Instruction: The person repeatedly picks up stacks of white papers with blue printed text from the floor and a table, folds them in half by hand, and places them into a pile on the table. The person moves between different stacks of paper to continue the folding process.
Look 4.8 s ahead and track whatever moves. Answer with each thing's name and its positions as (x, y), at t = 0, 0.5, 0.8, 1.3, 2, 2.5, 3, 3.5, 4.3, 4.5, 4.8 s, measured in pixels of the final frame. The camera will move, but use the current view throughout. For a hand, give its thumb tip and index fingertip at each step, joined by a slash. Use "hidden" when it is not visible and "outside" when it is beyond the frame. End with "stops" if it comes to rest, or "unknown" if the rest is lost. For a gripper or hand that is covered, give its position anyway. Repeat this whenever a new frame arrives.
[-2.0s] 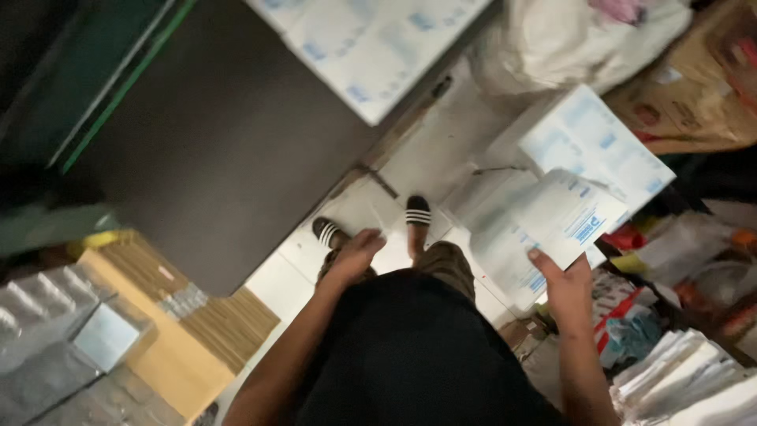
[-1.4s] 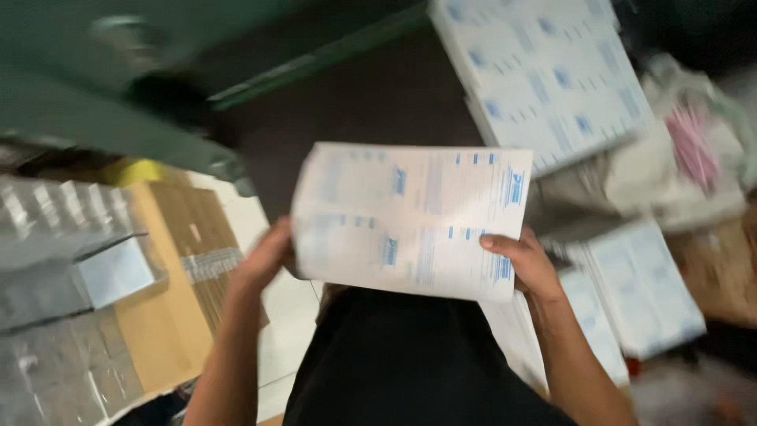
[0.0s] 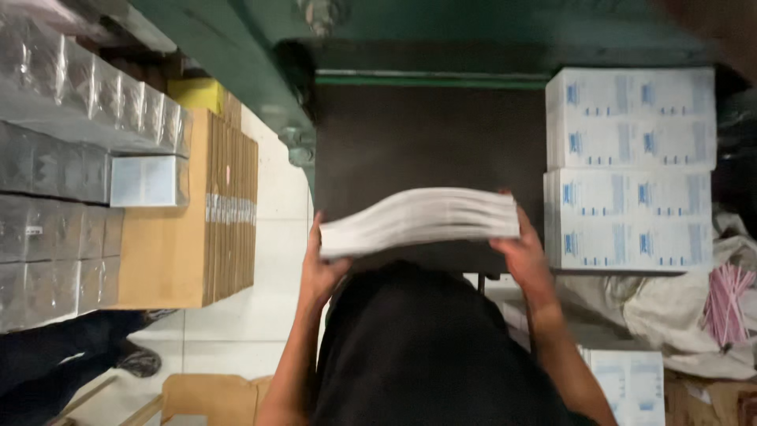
stack of white sheets with blue print: (420, 220) (417, 202) (424, 226) (420, 196) (424, 216) (424, 223) (417, 217) (403, 211) (406, 260) (414, 258) (413, 211)
left hand: (357, 268)/(321, 217) (357, 249)/(334, 223) (366, 271)/(328, 226) (362, 236)/(342, 219) (368, 258)/(343, 222) (366, 269)/(341, 225) (362, 252)/(337, 224) (381, 228)/(370, 225) (384, 250)/(363, 242) (403, 253)/(376, 241) (383, 251)/(377, 231)
right hand: (484, 249)/(505, 205) (493, 246)/(506, 217) (492, 254)/(509, 206) (487, 224)/(500, 205) (487, 252)/(498, 218) (521, 262)/(511, 206) (439, 232)/(430, 194) (428, 230)/(439, 223) (427, 259)/(442, 237) (425, 242)/(436, 247) (455, 244)/(457, 242)

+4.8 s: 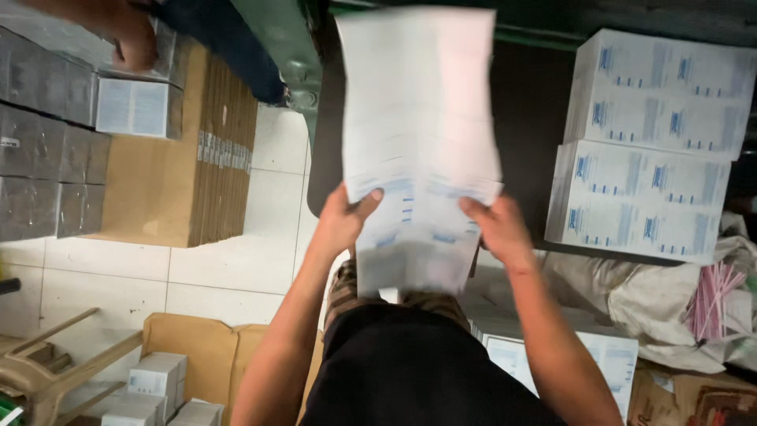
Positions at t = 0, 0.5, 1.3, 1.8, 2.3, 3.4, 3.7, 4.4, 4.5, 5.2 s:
stack of white sheets with blue print: (419, 166) (427, 191) (422, 198) (418, 171) (423, 177) (416, 191) (417, 165) (413, 159) (410, 158) (412, 172)
left hand: (382, 203)/(379, 182) (385, 242)/(339, 182) (383, 239)/(327, 190) (365, 226)/(342, 187) (378, 229)/(343, 180) (365, 233)/(339, 172) (375, 212)/(338, 149) (370, 203)/(347, 158) (366, 212)/(341, 161) (360, 213)/(336, 174)
right hand: (458, 206)/(460, 205) (473, 250)/(496, 204) (459, 223)/(475, 217) (476, 208)/(480, 208) (461, 221)/(472, 212) (430, 205)/(460, 165) (457, 220)/(463, 194) (465, 189)/(467, 185) (465, 214)/(467, 205) (456, 199)/(465, 200)

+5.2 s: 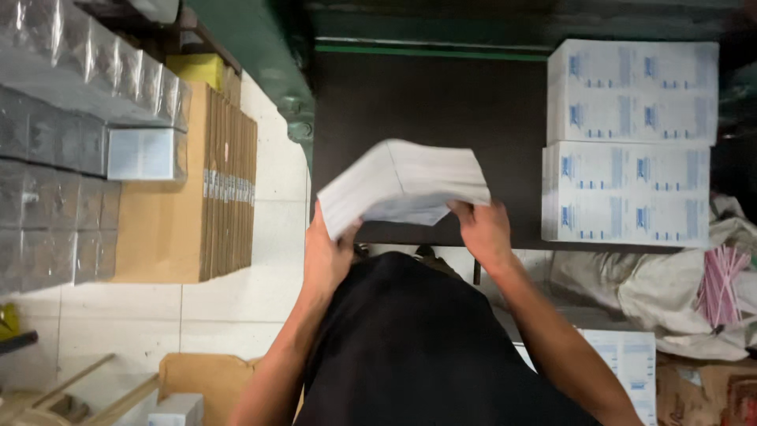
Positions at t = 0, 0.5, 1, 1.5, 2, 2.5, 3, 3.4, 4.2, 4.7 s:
stack of white sheets with blue print: (405, 186) (422, 193) (420, 193) (427, 187) (417, 155) (454, 219) (414, 199) (416, 204) (416, 206) (418, 221)
left hand: (360, 228)/(334, 194) (379, 228)/(343, 185) (370, 240)/(359, 219) (383, 214)/(376, 185) (369, 202)/(366, 173) (434, 196)/(416, 182) (395, 179)/(392, 179) (395, 180)/(392, 182) (406, 189)/(393, 188) (405, 200)/(391, 185)
right hand: (448, 207)/(458, 207) (461, 227)/(475, 231) (473, 230)/(477, 226) (450, 217)/(468, 177) (465, 183)/(490, 164) (493, 226)/(497, 231) (478, 307)/(479, 296) outside (467, 267)/(478, 268) (434, 244)/(459, 237)

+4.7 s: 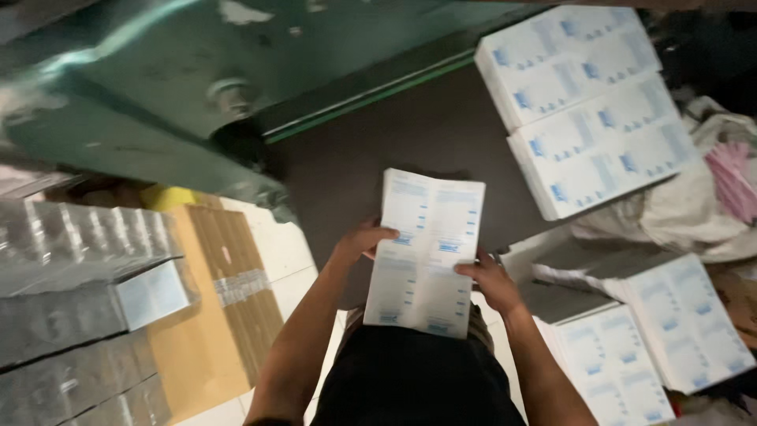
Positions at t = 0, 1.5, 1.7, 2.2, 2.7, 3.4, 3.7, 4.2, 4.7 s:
stack of white sheets with blue print: (425, 252) (433, 213) (440, 240) (435, 221) (432, 234) (415, 200) (411, 215) (418, 240) (428, 179)
left hand: (404, 239)/(386, 227) (410, 265)/(366, 220) (415, 286)/(362, 234) (402, 271)/(374, 235) (394, 271)/(360, 227) (378, 251)/(364, 250) (392, 213)/(380, 226) (401, 231)/(384, 245) (406, 265)/(391, 255)
right hand: (448, 271)/(468, 250) (492, 255)/(502, 216) (488, 268)/(506, 213) (492, 251)/(503, 227) (480, 258)/(485, 239) (453, 224)/(457, 206) (428, 203)/(442, 197) (440, 225)/(455, 208) (492, 255)/(497, 231)

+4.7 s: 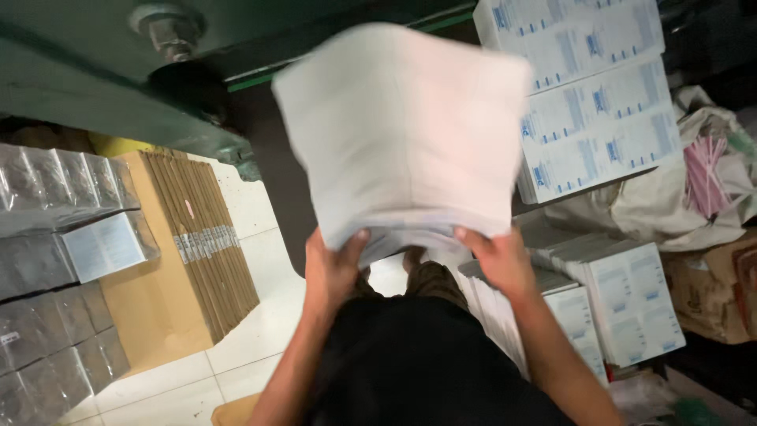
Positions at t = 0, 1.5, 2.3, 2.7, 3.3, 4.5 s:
stack of white sheets with blue print: (405, 154) (410, 236) (405, 226) (418, 211) (391, 201) (409, 210)
left hand: (372, 247)/(357, 234) (367, 270)/(339, 214) (377, 264)/(349, 205) (333, 245)/(250, 206) (342, 212)/(337, 222) (344, 260)/(307, 218)
right hand: (462, 240)/(470, 215) (442, 253)/(458, 192) (424, 280)/(389, 181) (479, 243)/(497, 178) (441, 196)/(458, 181) (480, 221)/(505, 182)

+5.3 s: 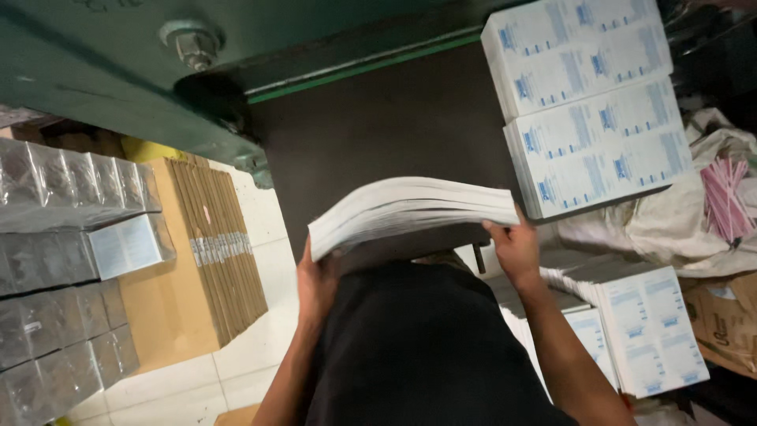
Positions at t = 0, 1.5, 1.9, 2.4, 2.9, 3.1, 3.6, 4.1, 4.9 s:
stack of white sheets with blue print: (412, 209) (622, 177) (617, 140) (625, 139) (621, 135) (618, 137) (626, 135) (627, 136) (619, 139)
left hand: (339, 262)/(317, 232) (538, 207)/(523, 200) (558, 168)/(547, 171) (557, 166)/(544, 183) (577, 142)/(547, 158) (572, 144)/(507, 178) (566, 155)/(527, 165) (590, 139)/(570, 108) (595, 145)/(562, 112)
right hand: (484, 230)/(497, 212) (719, 180)/(704, 167) (689, 132)/(678, 129) (690, 132)/(688, 133) (688, 127)/(672, 126) (704, 121)/(677, 133) (699, 107)/(719, 83) (568, 149)/(584, 103) (596, 130)/(571, 95)

